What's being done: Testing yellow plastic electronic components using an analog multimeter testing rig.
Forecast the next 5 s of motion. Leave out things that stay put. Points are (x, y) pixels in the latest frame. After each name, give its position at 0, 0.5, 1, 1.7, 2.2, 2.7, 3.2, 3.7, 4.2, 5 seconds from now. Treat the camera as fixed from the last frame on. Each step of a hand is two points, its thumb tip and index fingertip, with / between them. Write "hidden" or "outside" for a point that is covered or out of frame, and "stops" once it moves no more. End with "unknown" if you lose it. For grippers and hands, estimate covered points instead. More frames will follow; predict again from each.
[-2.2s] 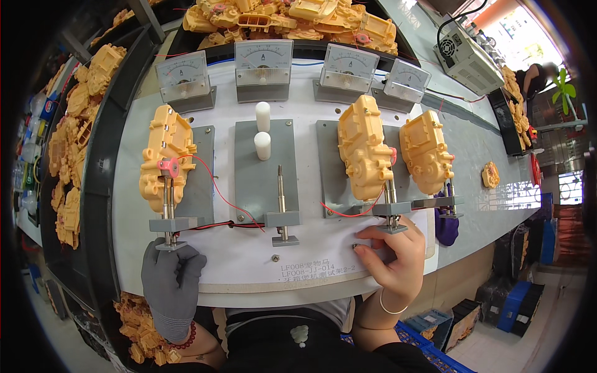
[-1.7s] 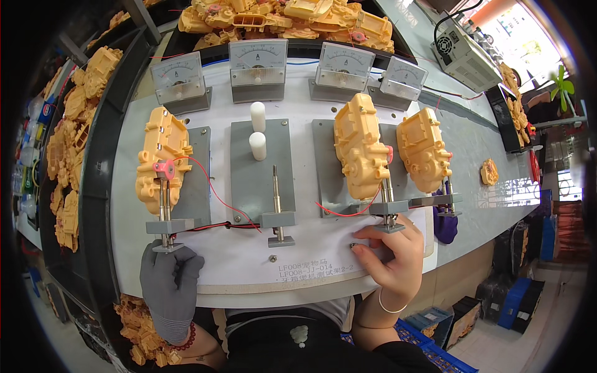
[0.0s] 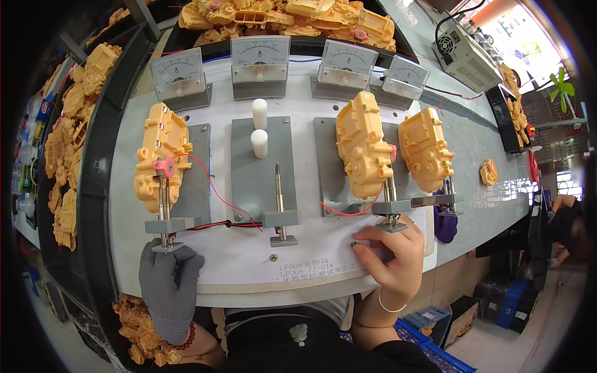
yellow plastic gearbox: (488, 172) (488, 172) (488, 172) (488, 172) (488, 172) (488, 172) (488, 172) (451, 142) (439, 139) (439, 139)
right hand: (357, 249)/(364, 238) (357, 249)/(364, 239) (357, 250)/(363, 239) (356, 250)/(364, 240) (357, 250)/(363, 239) (356, 246)/(360, 236) (491, 180)/(509, 181) (446, 154)/(455, 142) (477, 199)/(486, 189) (414, 232)/(418, 229)

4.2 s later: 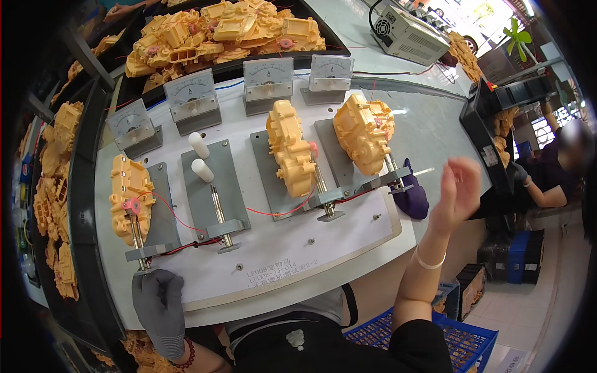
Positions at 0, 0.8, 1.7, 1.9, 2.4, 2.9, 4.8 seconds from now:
right hand: (434, 169)/(442, 157) (379, 217)/(381, 213) (376, 215)/(379, 214) stops

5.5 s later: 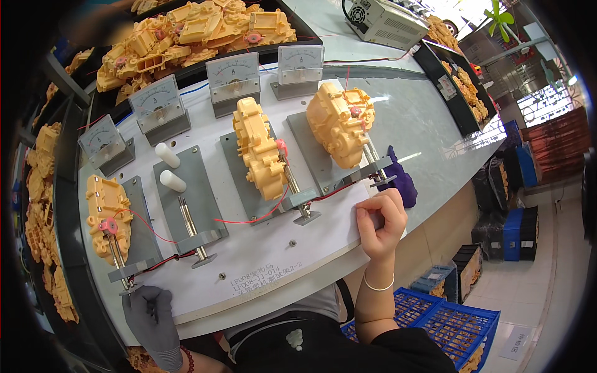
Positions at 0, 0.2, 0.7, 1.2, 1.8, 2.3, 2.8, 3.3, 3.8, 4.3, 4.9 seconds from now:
yellow plastic gearbox: (108, 218) (108, 218) (108, 218) (100, 212) (28, 158) (41, 156) (41, 156) (41, 156) (41, 156) (41, 156) hidden
yellow plastic gearbox: (335, 126) (335, 126) (335, 126) (335, 126) (335, 126) (335, 126) (335, 126) (335, 126) outside (26, 194) hidden
left hand: (164, 294)/(157, 298) (165, 296)/(157, 299) (138, 309)/(136, 312) (108, 239)/(98, 218) unknown
right hand: (361, 210)/(364, 210) (360, 210)/(364, 211) (294, 246)/(298, 237) (184, 322)/(156, 275) (178, 313)/(140, 277) (290, 233)/(310, 186) (336, 250)/(369, 199) (377, 192)/(395, 158) (374, 198)/(385, 174) (388, 209)/(398, 188) (172, 303)/(140, 258)

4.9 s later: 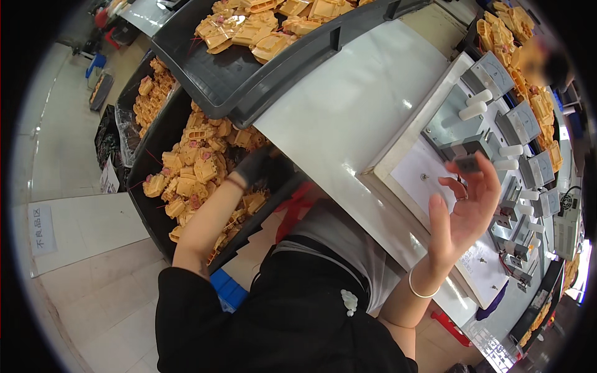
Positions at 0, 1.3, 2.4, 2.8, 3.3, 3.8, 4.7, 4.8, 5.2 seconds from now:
yellow plastic gearbox: hidden (470, 39) (472, 99) (472, 119) (482, 99) stops
yellow plastic gearbox: hidden hidden hidden hidden hidden hidden (327, 195) (341, 196) (525, 190)
left hand: (276, 154)/(274, 150) outside/(477, 13) (497, 117)/(489, 97) (495, 139)/(498, 131) (244, 194)/(255, 203) (249, 140)/(255, 138) (303, 153)/(346, 164) (323, 146)/(361, 156) (542, 208)/(538, 169)
right hand: (440, 194)/(475, 157) (418, 190)/(441, 161) (412, 195)/(438, 167) (418, 197)/(448, 165) (470, 222)/(510, 217) (467, 216)/(506, 209) (471, 243)/(496, 210) (469, 242)/(496, 211) (461, 238)/(491, 213)

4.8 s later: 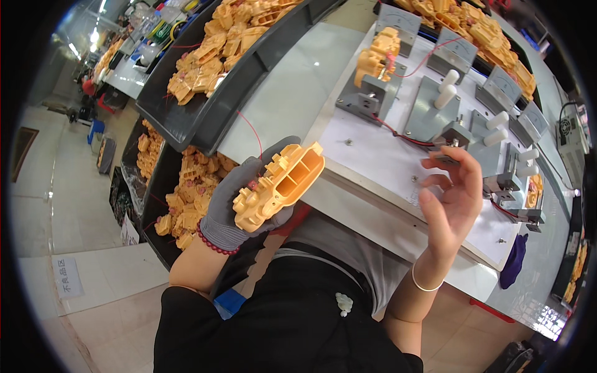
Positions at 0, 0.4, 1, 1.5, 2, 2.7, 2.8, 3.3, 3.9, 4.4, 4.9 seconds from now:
yellow plastic gearbox: (279, 186) (419, 91) (440, 90) (447, 92) stops
yellow plastic gearbox: hidden hidden hidden hidden hidden (234, 198) (213, 213) (298, 149) (316, 98) (513, 110) (494, 132)
left hand: (243, 148)/(291, 148) (428, 85)/(427, 62) (421, 96)/(450, 89) (421, 110)/(487, 118) (225, 166)/(230, 182) (226, 190)/(234, 182) (198, 211)/(218, 181) (251, 146)/(280, 123) (244, 83)/(296, 83) (531, 124)/(515, 97) (496, 145)/(511, 147)
right hand: (425, 192)/(449, 148) (414, 191)/(438, 151) (408, 199)/(433, 155) (407, 197)/(435, 150) (483, 205)/(521, 192) (486, 229)/(516, 209) (488, 230)/(513, 201) (481, 227)/(508, 193) (474, 229)/(503, 193) (464, 218)/(491, 190) (465, 221)/(493, 196)

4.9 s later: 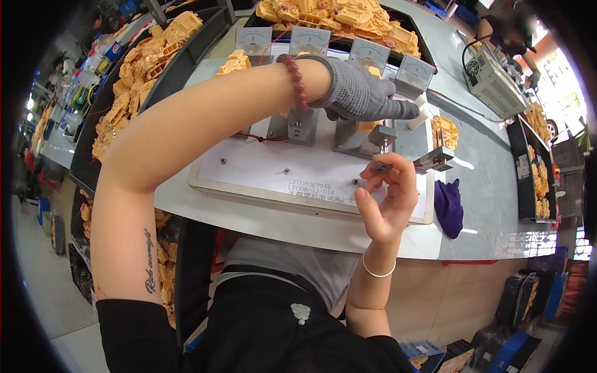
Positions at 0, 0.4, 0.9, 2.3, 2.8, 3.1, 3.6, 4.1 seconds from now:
yellow plastic gearbox: hidden hidden hidden (121, 260) (187, 161) (243, 193) (430, 121) (429, 122)
left hand: (374, 110)/(395, 105) (123, 262)/(168, 257) (146, 195)/(164, 195) (106, 244)/(118, 233) (179, 172)/(190, 136) (267, 194)/(270, 174) (417, 111)/(434, 116) (321, 184)/(346, 172)
right hand: (357, 191)/(376, 156) (433, 184)/(471, 172) (419, 192)/(442, 184) (429, 196)/(455, 180) (428, 193)/(448, 176) (419, 189)/(441, 174) (414, 190)/(435, 178) (422, 194)/(434, 191)

